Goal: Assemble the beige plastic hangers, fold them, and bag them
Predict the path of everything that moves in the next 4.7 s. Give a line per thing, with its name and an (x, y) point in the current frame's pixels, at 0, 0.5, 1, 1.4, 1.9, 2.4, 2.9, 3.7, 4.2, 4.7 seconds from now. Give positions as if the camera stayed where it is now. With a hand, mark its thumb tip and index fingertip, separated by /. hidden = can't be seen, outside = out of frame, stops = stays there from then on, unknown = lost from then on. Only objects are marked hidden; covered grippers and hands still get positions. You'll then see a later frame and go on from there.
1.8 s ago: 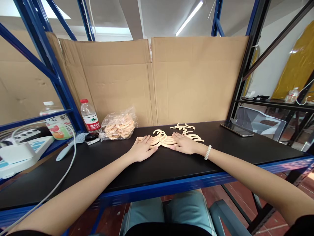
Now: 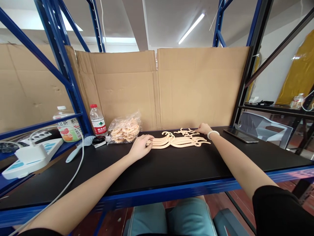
beige plastic hanger: (170, 144) (170, 144) (170, 144) (170, 144) (170, 144) (171, 145) (172, 137) (173, 132) stops
small beige hanger end piece: (193, 130) (195, 130) (196, 131) (190, 120) (153, 135) (144, 133) (144, 131) (144, 131) (145, 132) (146, 133)
left hand: (151, 143)/(155, 140) (151, 141)/(153, 140) (150, 140)/(152, 139) (154, 140)/(154, 138) (160, 143)/(158, 142) (154, 136)/(152, 138) (153, 136)/(152, 136) (151, 137)/(148, 137) (152, 139)/(148, 140) (152, 141)/(149, 141)
right hand: (195, 132)/(198, 133) (200, 132)/(200, 132) (203, 134)/(202, 134) (192, 126)/(192, 127) (164, 141)/(166, 141) (174, 147)/(177, 148) (173, 139)/(173, 135) (174, 130)/(177, 138) (174, 132)/(175, 140) (173, 133)/(175, 140)

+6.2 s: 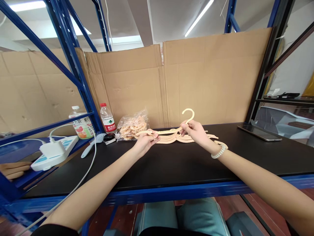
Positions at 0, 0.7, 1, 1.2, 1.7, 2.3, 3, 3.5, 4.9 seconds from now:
beige plastic hanger: (182, 128) (182, 139) (179, 146) (179, 146) (180, 147) (180, 141) stops
small beige hanger end piece: (147, 132) (149, 146) (145, 150) (144, 151) (144, 150) (143, 147) (149, 143) stops
small beige hanger end piece: hidden hidden hidden hidden hidden hidden hidden (187, 127) (184, 115)
left hand: (159, 134)/(155, 134) (143, 146)/(143, 146) (139, 150)/(139, 150) (138, 151)/(138, 151) (169, 156)/(172, 143) (177, 145)/(172, 135) (170, 143)/(172, 138) (163, 146)/(166, 146) (165, 136)/(165, 137)
right hand: (181, 123)/(181, 127) (179, 137)/(182, 129) (181, 142)/(181, 138) (187, 134)/(185, 133) (188, 141)/(185, 135) (175, 144)/(179, 133) (190, 123)/(189, 121) (190, 127)/(187, 127) (184, 114)/(181, 113)

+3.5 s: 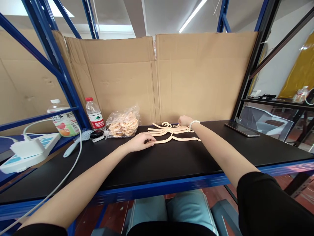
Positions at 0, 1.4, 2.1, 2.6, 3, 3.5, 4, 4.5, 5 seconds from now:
beige plastic hanger: (169, 132) (169, 132) (169, 132) (169, 132) (169, 132) (169, 132) (167, 132) (168, 126) (175, 124)
small beige hanger end piece: (179, 125) (176, 112) (169, 115) (149, 118) (147, 121) (138, 121) (134, 123) (132, 124) (133, 128)
left hand: (154, 143)/(157, 143) (156, 133)/(156, 134) (148, 125)/(146, 125) (148, 120)/(149, 121) (153, 123)/(152, 126) (146, 124)/(144, 128) (144, 124)/(140, 129) (143, 127)/(142, 129) (143, 132)/(142, 133)
right hand: (181, 124)/(179, 125) (176, 111)/(173, 111) (170, 113)/(170, 113) (155, 119)/(155, 118) (153, 126)/(154, 124) (177, 127)/(175, 128) (173, 133)/(175, 135) (175, 125)/(175, 125) (177, 127)/(178, 133)

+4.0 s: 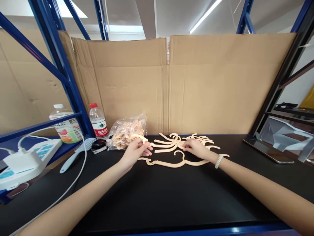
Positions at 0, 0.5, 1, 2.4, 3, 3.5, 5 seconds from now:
beige plastic hanger: (178, 146) (181, 143) (191, 143) (191, 156) (193, 155) (192, 147) (184, 161)
small beige hanger end piece: (142, 138) (139, 139) (141, 145) (147, 153) (144, 154) (141, 156) (147, 157)
left hand: (153, 142)/(148, 145) (152, 144)/(151, 146) (152, 151)/(151, 152) (157, 163)/(154, 165) (158, 160)/(154, 162) (158, 158)/(156, 158) (159, 176)/(167, 173)
right hand: (184, 148)/(187, 152) (190, 142)/(189, 143) (193, 149)/(194, 154) (194, 159)/(191, 165) (193, 159)/(191, 165) (191, 150)/(191, 151) (200, 167)/(201, 170)

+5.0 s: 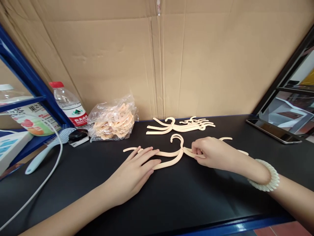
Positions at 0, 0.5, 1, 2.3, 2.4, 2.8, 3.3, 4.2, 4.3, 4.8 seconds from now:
beige plastic hanger: (181, 153) (181, 153) (181, 153) (178, 149) (179, 149) (179, 148) (178, 146) (177, 141) stops
beige plastic hanger: (182, 149) (183, 148) (179, 145) (177, 144) (177, 144) (178, 143) (178, 142) (177, 138) stops
small beige hanger end piece: (130, 150) (130, 150) (130, 150) (134, 153) (134, 153) (137, 152) (136, 151) (139, 148) stops
small beige hanger end piece: (134, 149) (139, 143) (137, 142) (139, 143) (139, 143) (139, 147) (139, 146) (141, 143) (140, 143) (134, 140)
left hand: (151, 170)/(162, 164) (148, 161)/(157, 152) (155, 176)/(160, 151) (139, 157)/(142, 137) (137, 158)/(142, 139) (138, 156)/(143, 145) (138, 155)/(142, 146) (139, 150)/(141, 141) stops
right hand: (200, 155)/(202, 158) (199, 156)/(194, 150) (182, 168)/(179, 141) (201, 149)/(191, 135) (210, 146)/(200, 133) (212, 144)/(203, 136) (214, 143)/(208, 138) (212, 142)/(207, 137) (212, 142)/(207, 137) (209, 127)/(209, 129)

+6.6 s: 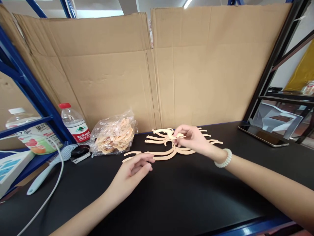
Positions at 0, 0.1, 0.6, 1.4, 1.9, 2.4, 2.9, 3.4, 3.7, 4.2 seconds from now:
beige plastic hanger: (167, 140) (167, 140) (167, 140) (170, 126) (176, 136) (173, 139) (174, 140) (174, 142) (174, 143) (173, 148)
small beige hanger end piece: (168, 133) (160, 142) (136, 156) (128, 155) (126, 151) (127, 152) (131, 155) (132, 156) (132, 156) (125, 155)
left hand: (150, 164)/(155, 158) (155, 166)/(158, 156) (144, 156)/(144, 161) (145, 158)/(141, 159) (139, 156)/(137, 157) (140, 159)/(137, 161) (140, 163)/(137, 165) (141, 165)/(138, 166) (140, 165)/(137, 166) (140, 162)/(131, 163)
right hand: (175, 141)/(175, 138) (168, 152)/(167, 148) (178, 136)/(175, 137) (187, 129)/(188, 130) (193, 141)/(189, 140) (193, 143)/(189, 142) (193, 145)/(189, 144) (194, 146)/(189, 146) (194, 147)/(188, 146) (192, 150)/(185, 150)

